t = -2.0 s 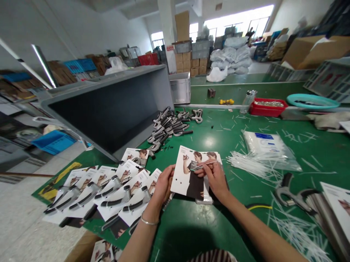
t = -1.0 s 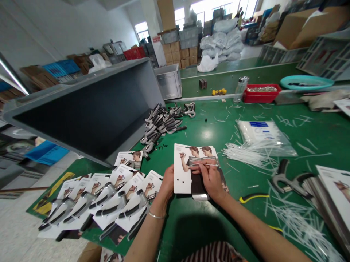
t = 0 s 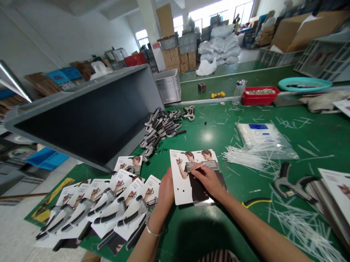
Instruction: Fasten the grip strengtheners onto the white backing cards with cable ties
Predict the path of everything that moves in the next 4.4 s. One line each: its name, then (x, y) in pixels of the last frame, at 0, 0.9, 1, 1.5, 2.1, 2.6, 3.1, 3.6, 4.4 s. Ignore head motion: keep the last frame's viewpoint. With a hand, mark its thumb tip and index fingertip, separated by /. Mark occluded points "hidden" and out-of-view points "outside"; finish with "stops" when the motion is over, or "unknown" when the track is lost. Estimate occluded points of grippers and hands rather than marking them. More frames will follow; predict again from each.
white printed backing card: (189, 178) (187, 183) (187, 184) (186, 185) (185, 187) (185, 184) (186, 183) (196, 181) (201, 188)
white cable tie: (195, 168) (191, 173) (191, 174) (188, 176) (189, 175) (187, 179) (191, 178) hidden hidden
white cable tie: hidden hidden hidden hidden hidden hidden hidden (228, 158) (206, 193)
left hand: (183, 177)/(181, 167) (185, 198)/(193, 191) (185, 194)/(192, 189) (182, 189)/(187, 192) (178, 195)/(183, 196) unknown
right hand: (192, 170)/(190, 171) (192, 172)/(191, 173) (192, 172)/(192, 174) (189, 176)/(188, 178) (190, 176)/(189, 177) (188, 182)/(183, 182) (190, 178)/(191, 181) (226, 163)/(223, 162) (206, 185)/(206, 180)

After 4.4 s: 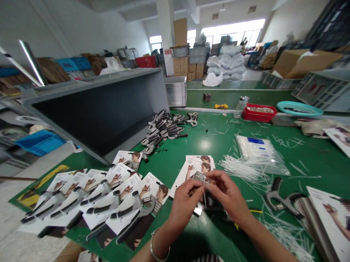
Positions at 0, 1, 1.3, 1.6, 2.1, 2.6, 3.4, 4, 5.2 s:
white printed backing card: (200, 189) (200, 173) (198, 173) (201, 175) (203, 181) (206, 199) (197, 202) (198, 203) (198, 183)
white cable tie: (205, 195) (226, 159) (215, 163) (207, 162) (216, 165) (197, 169) (193, 174) (189, 181) (184, 188)
left hand: (204, 187)/(205, 188) (188, 156)/(188, 157) (190, 159)/(190, 159) (193, 160)/(194, 157) (198, 177)/(195, 173) (184, 194)/(190, 194) (183, 186)/(185, 178) (182, 184)/(186, 179) (185, 187)/(179, 186)
right hand: (206, 186)/(205, 183) (211, 154)/(210, 153) (202, 158)/(201, 157) (197, 162)/(194, 163) (202, 173)/(201, 172) (195, 171)/(196, 172) (194, 173)/(189, 176) (191, 179)/(188, 177) (211, 169)/(206, 164)

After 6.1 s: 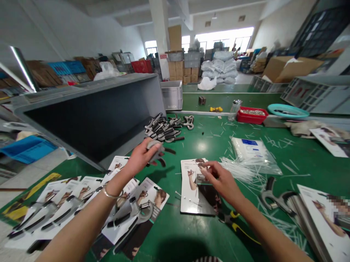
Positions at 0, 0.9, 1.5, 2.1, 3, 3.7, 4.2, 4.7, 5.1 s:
grey and black grip strengthener: (156, 149) (198, 186) (198, 187) (199, 187) (199, 182) (195, 184) stops
left hand: (160, 147)/(158, 148) (192, 182)/(193, 182) (199, 179)/(201, 181) (199, 178)/(201, 179) (206, 198)/(206, 202) (185, 198)/(184, 196) (193, 200)/(194, 199) (190, 199)/(191, 200) (191, 201)/(192, 202)
right hand: (203, 173)/(202, 168) (207, 192)/(212, 196) (201, 184)/(201, 186) (202, 187)/(202, 191) (202, 181)/(199, 174) (193, 201)/(193, 202) (197, 201)/(199, 204) stops

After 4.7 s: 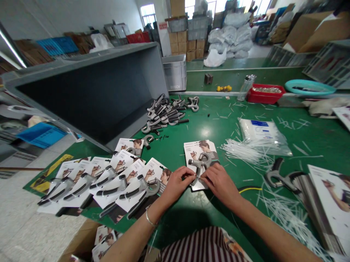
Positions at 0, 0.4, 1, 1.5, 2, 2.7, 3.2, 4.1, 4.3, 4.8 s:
white printed backing card: (201, 167) (201, 167) (201, 167) (201, 167) (201, 167) (201, 157) (201, 157) (194, 150) (194, 151) (180, 160)
grey and black grip strengthener: (200, 164) (200, 164) (201, 164) (200, 161) (200, 161) (200, 155) (201, 156) (187, 147) (187, 148) (181, 159)
yellow-handled cutting pliers: (243, 196) (243, 196) (243, 196) (243, 196) (243, 196) (251, 188) (219, 161) (213, 178) (211, 178) (212, 212)
left hand: (195, 176)/(196, 177) (196, 178)/(197, 179) (197, 178)/(195, 183) (192, 179)/(193, 174) (191, 175)/(189, 173) (197, 157)/(196, 154) (198, 158)/(196, 154) (189, 156)/(185, 154) (189, 158)/(185, 158) (178, 167)/(174, 161)
right hand: (201, 177)/(203, 180) (199, 178)/(203, 181) (198, 180)/(200, 182) (198, 176)/(196, 174) (199, 178)/(196, 180) (250, 188)/(243, 192) (229, 163)/(218, 152) (212, 183)/(211, 168) (210, 182)/(210, 167) (219, 223)/(208, 207)

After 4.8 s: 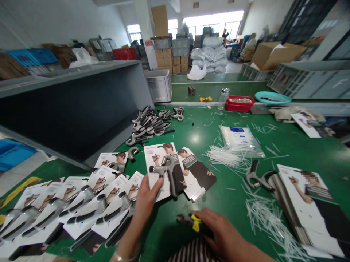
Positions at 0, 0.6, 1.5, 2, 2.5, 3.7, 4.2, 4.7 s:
white printed backing card: (165, 171) (137, 201) stops
grey and black grip strengthener: (166, 170) (133, 201) stops
yellow-handled cutting pliers: (197, 223) (216, 217) stops
white printed backing card: (196, 173) (196, 173) (184, 173) (173, 169) (177, 169) (178, 170) (179, 171) (186, 171)
white cable tie: hidden hidden (216, 165) (189, 162) (191, 167) (183, 169) (182, 168) hidden
left hand: (161, 179)/(158, 173) (167, 180)/(165, 174) (175, 174)/(175, 171) (163, 168)/(167, 165) unknown
right hand: (204, 234)/(193, 218) (228, 166)/(229, 167) (218, 159)/(219, 160) (189, 161)/(189, 162) (184, 167)/(182, 168) (184, 168)/(179, 168) (182, 168)/(181, 171) (219, 164)/(218, 164)

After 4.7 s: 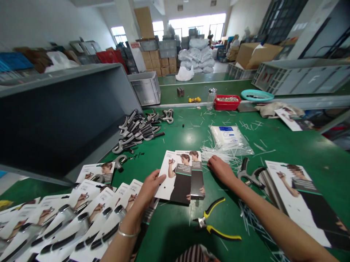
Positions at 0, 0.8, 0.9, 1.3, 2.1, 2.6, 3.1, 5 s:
white printed backing card: (174, 178) (178, 181) (178, 181) (172, 173) (182, 191) (184, 200) (181, 199) (185, 184)
white cable tie: hidden (216, 159) (214, 159) (213, 151) (180, 167) (180, 169) (176, 171) (175, 199)
left hand: (167, 176)/(166, 171) (164, 195)/(164, 185) (165, 200)/(164, 191) (155, 172)/(157, 169) (171, 173)/(173, 168) (166, 193)/(169, 193) (164, 188)/(171, 187) (119, 168)/(124, 166)
right hand: (209, 165)/(209, 165) (215, 151)/(212, 153) (215, 151)/(212, 152) (216, 146)/(217, 147) (183, 171)/(180, 171) (176, 174)/(179, 173) (173, 175)/(173, 175) unknown

